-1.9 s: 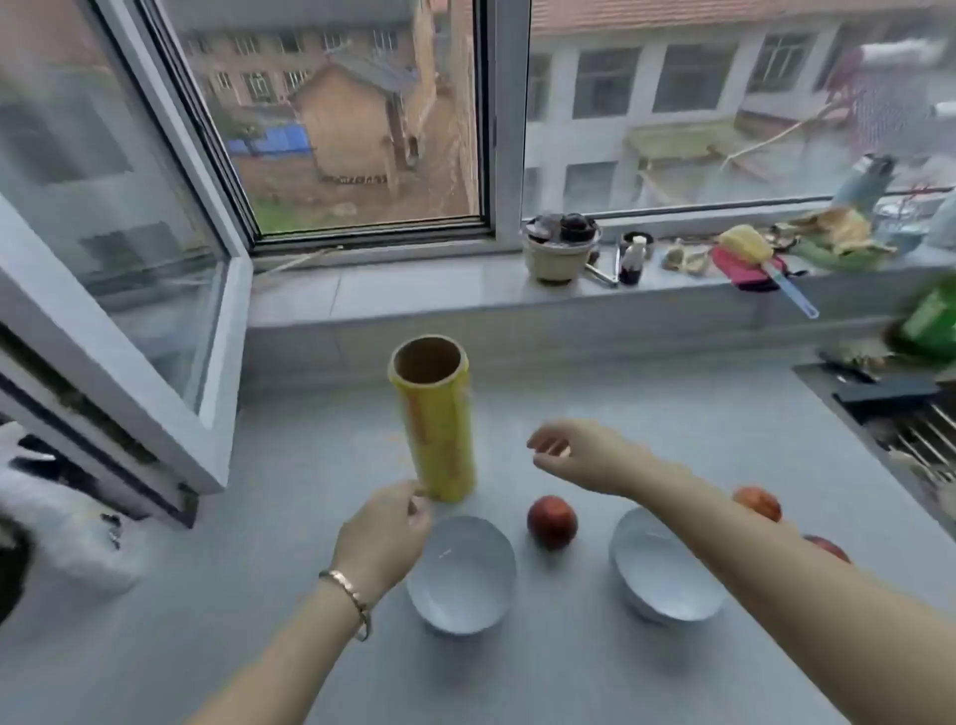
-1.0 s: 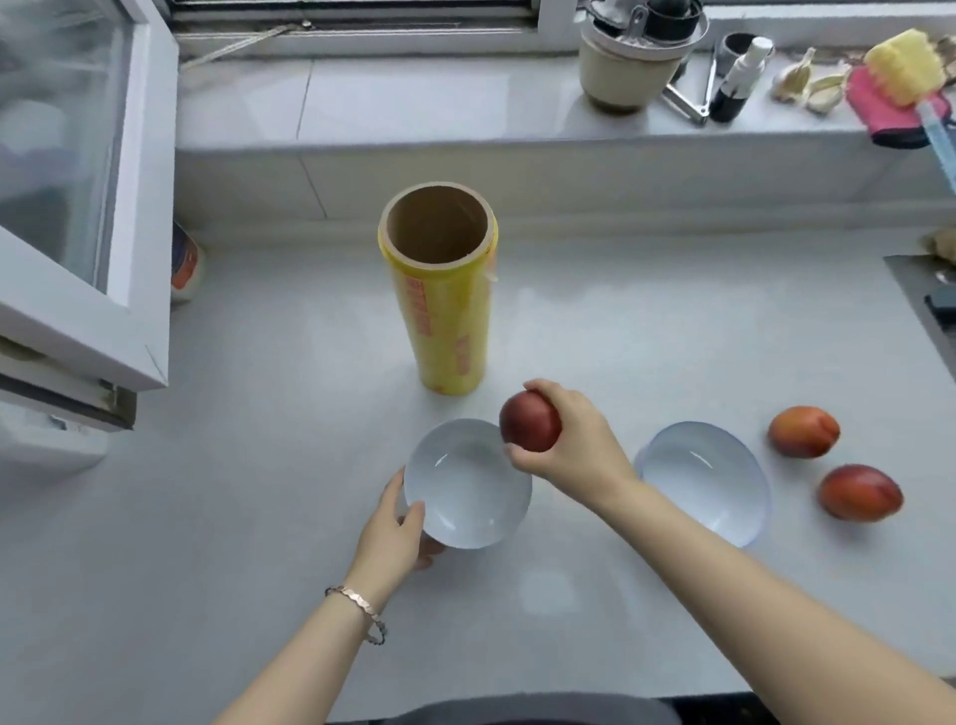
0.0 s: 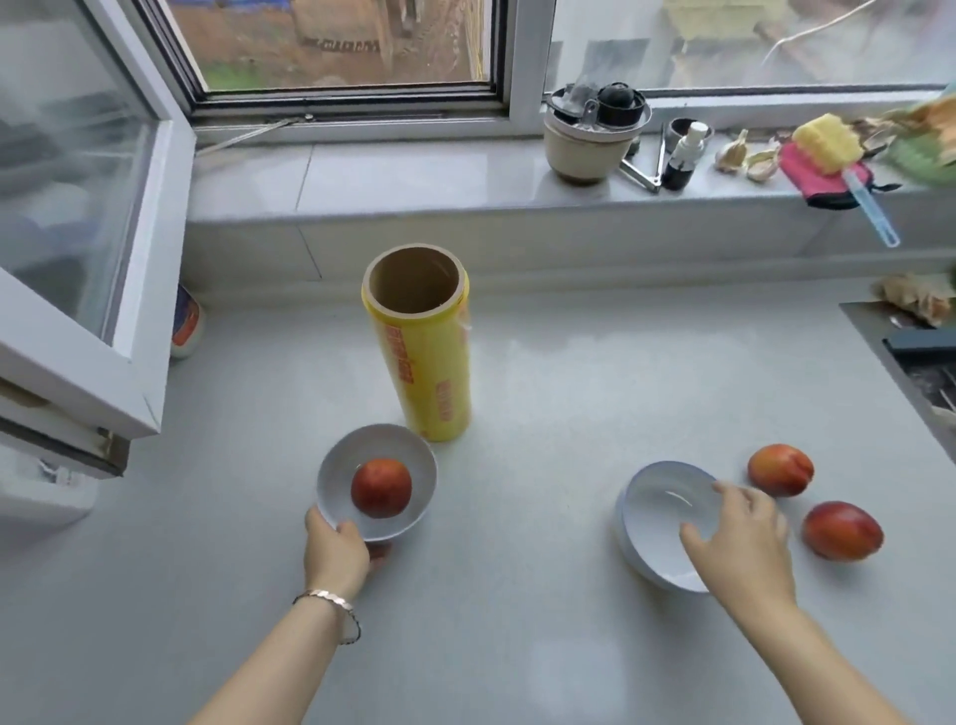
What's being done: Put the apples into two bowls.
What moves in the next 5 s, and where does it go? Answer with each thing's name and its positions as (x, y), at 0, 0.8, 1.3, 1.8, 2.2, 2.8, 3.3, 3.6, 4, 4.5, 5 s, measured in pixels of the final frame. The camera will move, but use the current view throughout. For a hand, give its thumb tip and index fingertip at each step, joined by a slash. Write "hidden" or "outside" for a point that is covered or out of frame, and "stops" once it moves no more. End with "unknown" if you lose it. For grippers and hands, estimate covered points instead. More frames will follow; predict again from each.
pale blue bowl: (376, 481) (349, 465) stops
pale blue bowl: (677, 525) (584, 543) (596, 538) (594, 536) (599, 542) (632, 548) (553, 567) (560, 585) stops
dark red apple: (381, 487) (361, 472) stops
orange-red apple: (780, 469) (780, 469) (742, 459) (549, 543) (551, 546) (563, 549) (505, 566) (507, 571) (495, 562) (506, 565) (526, 570)
large red apple: (841, 531) (841, 531) (841, 531) (841, 531) (841, 531) (774, 507) (566, 562) (550, 564) (538, 559) (558, 554) (580, 567)
left hand: (348, 527)/(338, 501) (518, 542)/(518, 511) (531, 548)/(528, 502) (528, 547)/(521, 514) (535, 566)/(534, 504) (543, 570)/(548, 509) (495, 588)/(469, 509) (508, 617)/(513, 561) (501, 588)/(505, 529) (511, 593)/(504, 526) (391, 474)/(391, 438)
right hand: (689, 534)/(713, 495) (653, 506)/(644, 492) (723, 474)/(744, 435) (538, 561)/(539, 516) (652, 537)/(641, 496) (749, 527)/(767, 478) (566, 584)/(537, 521) (566, 627)/(543, 565) (543, 613)/(533, 553) (543, 561)/(548, 499) (379, 344)/(443, 249)

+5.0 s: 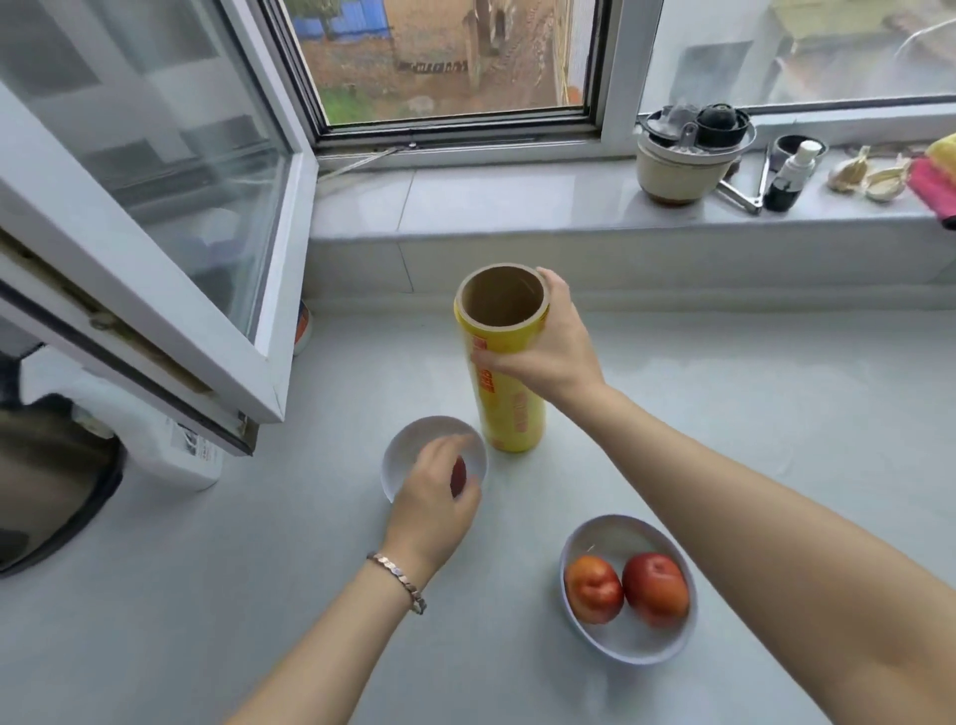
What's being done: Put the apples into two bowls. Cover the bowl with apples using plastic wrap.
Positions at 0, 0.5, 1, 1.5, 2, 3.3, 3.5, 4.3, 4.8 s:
yellow plastic wrap roll: (506, 363) (586, 385) (528, 603) (525, 638) (530, 643) (529, 625) (521, 616) (519, 555) (516, 523)
clear plastic wrap sheet: hidden hidden hidden hidden hidden hidden (613, 530) (606, 512) (597, 500)
left hand: (471, 478)/(472, 445) (588, 455)/(552, 346) (584, 628)/(552, 517) (576, 650)/(546, 542) (581, 663)/(546, 560) (577, 597)/(547, 543) (573, 592)/(541, 537) (578, 521)/(531, 478) (568, 479)/(520, 458)
right hand: (471, 357)/(533, 272) (587, 335)/(642, 237) (608, 501)/(610, 465) (619, 522)/(613, 532) (626, 523)/(633, 542) (582, 565)/(606, 588) (586, 608)/(629, 614) (575, 602)/(595, 610) (578, 567)/(597, 608)

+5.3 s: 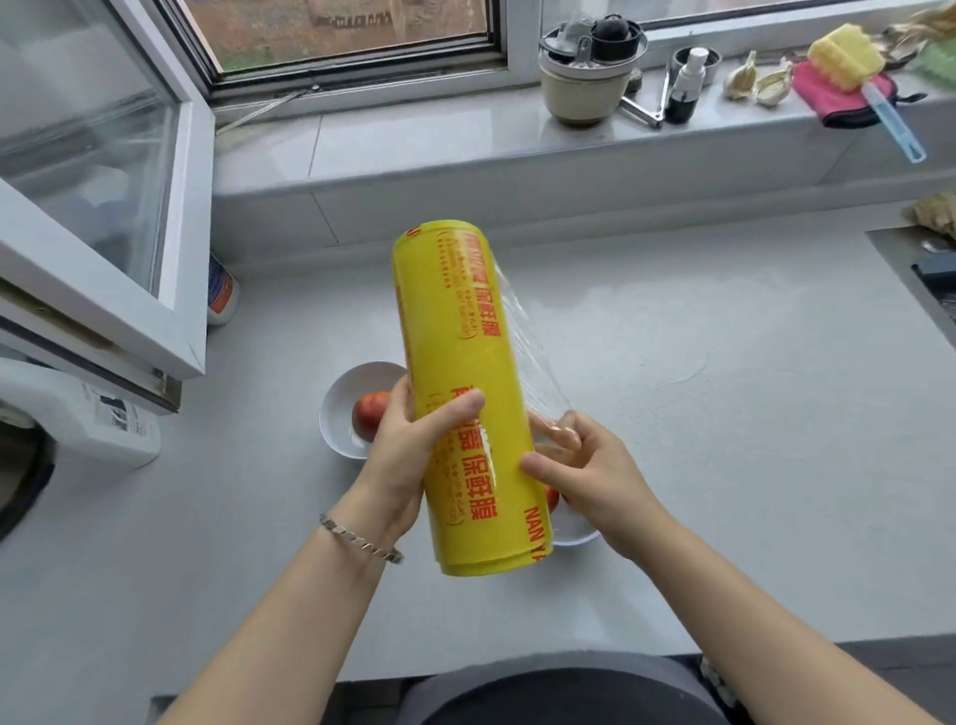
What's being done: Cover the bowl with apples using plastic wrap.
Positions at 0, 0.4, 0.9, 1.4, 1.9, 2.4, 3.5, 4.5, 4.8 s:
yellow plastic wrap roll: (468, 396) (473, 395) (491, 421) (494, 424) (464, 403) (458, 391) (547, 439) (518, 455) (520, 455)
clear plastic wrap sheet: (533, 366) (538, 381) (545, 388) (553, 397) (516, 389) (543, 446) (610, 434) (592, 482) (575, 486)
left hand: (490, 402)/(458, 371) (475, 404)/(462, 370) (488, 412)/(495, 406) (497, 401)/(502, 404) (455, 382)/(478, 386) (497, 411)/(426, 351) (558, 446)/(544, 407) (564, 453)/(472, 392) (570, 446)/(477, 386)
right hand: (505, 471)/(552, 454) (541, 469)/(561, 465) (550, 435)/(550, 474) (573, 433)/(585, 470) (530, 460)/(551, 478) (582, 475)/(574, 489) (600, 404)/(591, 426) (652, 464)/(645, 480) (616, 473)/(616, 491)

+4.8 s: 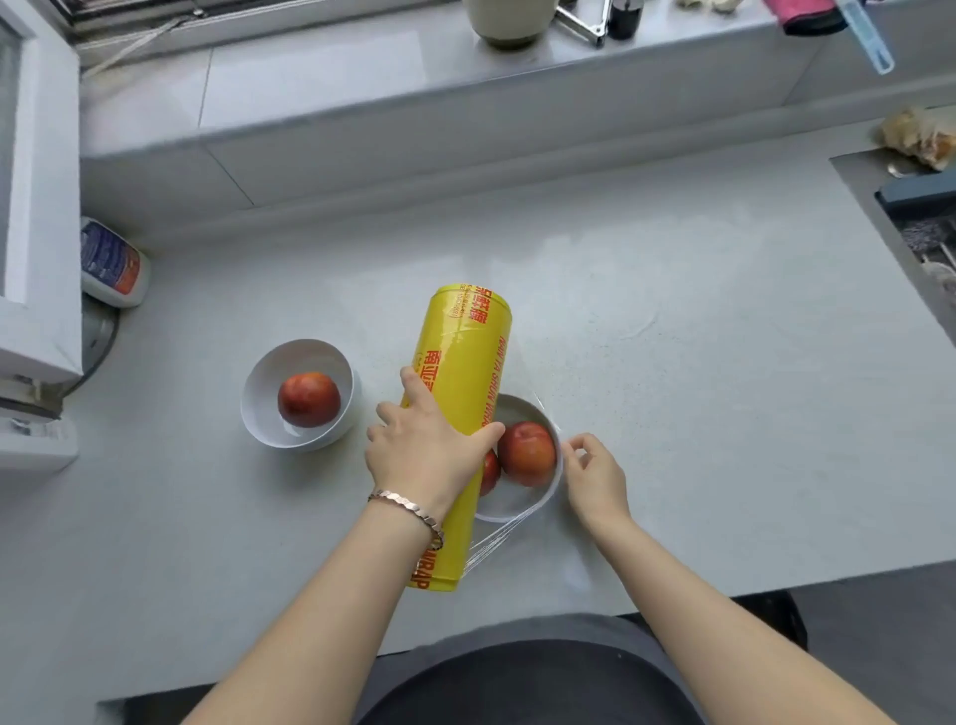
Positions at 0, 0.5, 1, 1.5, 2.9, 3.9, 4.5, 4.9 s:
pale blue bowl: (503, 457) (503, 457) (503, 457) (474, 471) (550, 462) stops
orange-red apple: (485, 471) (485, 471) (485, 471) (477, 474) (534, 475) (528, 488) stops
large red apple: (527, 453) (527, 453) (527, 453) (520, 452) (577, 448) hidden (575, 435) (575, 435)
yellow plastic wrap roll: (451, 433) (443, 436) (420, 439) (398, 468) (387, 494) stops
clear plastic wrap sheet: (520, 456) (514, 465) (505, 462) (499, 456) (531, 449) (515, 451) (510, 451) (514, 464)
left hand: (502, 422)/(401, 363) (480, 411)/(428, 385) (470, 421)/(404, 396) (417, 444)/(377, 417) (429, 460)/(327, 422) (442, 371)/(445, 387) (422, 383)/(423, 401) (427, 382)/(433, 400)
right hand: (561, 440)/(562, 459) (557, 457)/(542, 468) (551, 454)/(542, 476) (557, 446)/(541, 462) (613, 438)/(601, 445) (446, 366)/(461, 379) (441, 368)/(445, 379) (460, 374)/(461, 385)

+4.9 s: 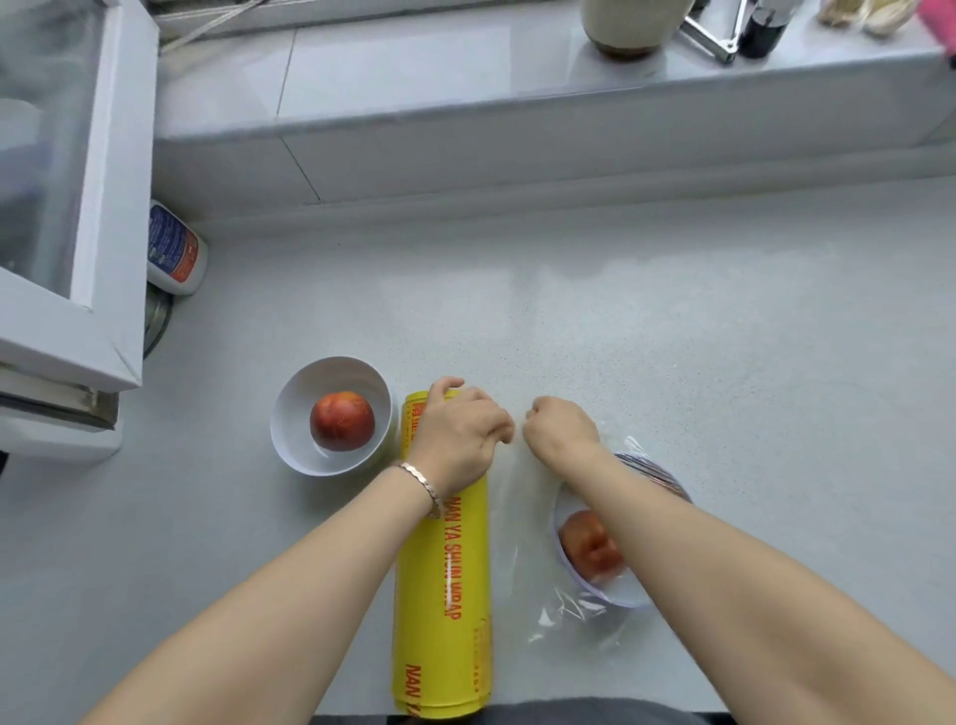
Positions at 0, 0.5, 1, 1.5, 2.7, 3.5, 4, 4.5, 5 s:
clear plastic wrap sheet: (583, 526) (582, 530) (582, 532) (582, 539) (567, 543) (575, 545) (578, 544) (581, 544) (584, 538)
left hand: (496, 423)/(499, 443) (485, 440)/(426, 388) (491, 473)/(394, 412) (465, 468)/(398, 436) (462, 444)/(393, 419) stops
right hand: (527, 413)/(525, 423) (487, 442)/(504, 430) (508, 448)/(521, 462) (494, 446)/(500, 461) (507, 458)/(476, 471) (478, 480)/(491, 495) (514, 480)/(475, 481) (462, 517)/(481, 520) (481, 495)/(489, 518)

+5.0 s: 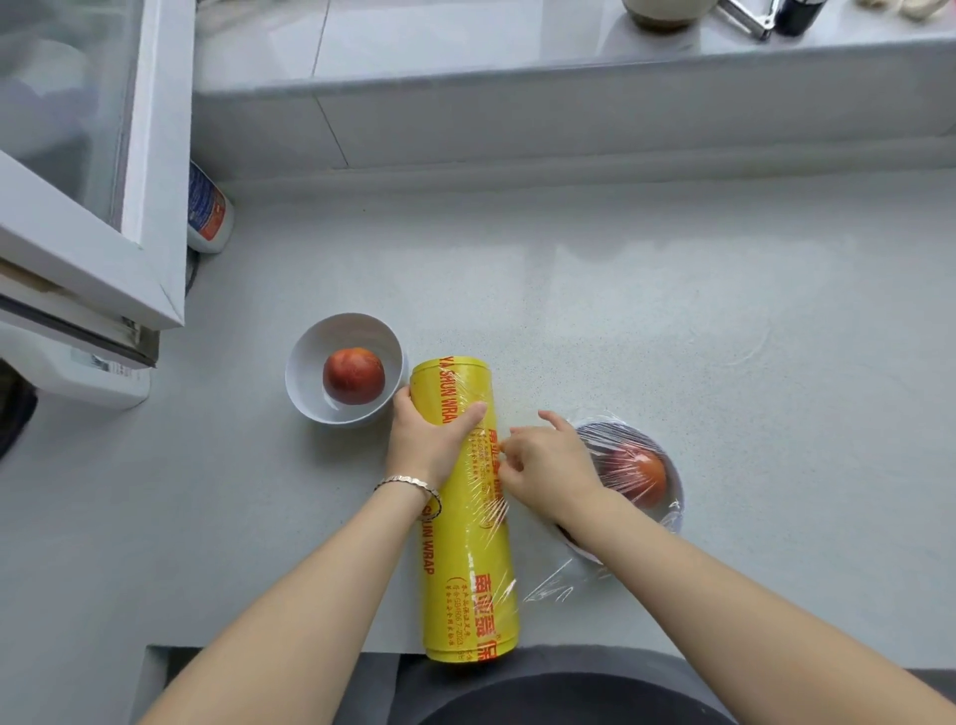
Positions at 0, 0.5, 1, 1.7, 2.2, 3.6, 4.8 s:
yellow plastic wrap roll: (463, 507) (464, 507) (466, 506) (460, 505) (460, 504) (456, 458) (397, 386)
clear plastic wrap sheet: (600, 496) (604, 506) (603, 504) (602, 514) (604, 518) (603, 509) (616, 498)
left hand: (482, 405)/(419, 381) (488, 408)/(411, 383) (497, 472)/(434, 452) (485, 470)/(435, 452) (485, 472)/(434, 454) (480, 426)/(431, 414) (440, 364)/(387, 325)
right hand: (502, 453)/(509, 474) (499, 489)/(498, 493) (510, 491)/(515, 509) (482, 534)/(503, 535) (519, 520)/(524, 542) (511, 539)/(495, 556) (519, 509)/(523, 487)

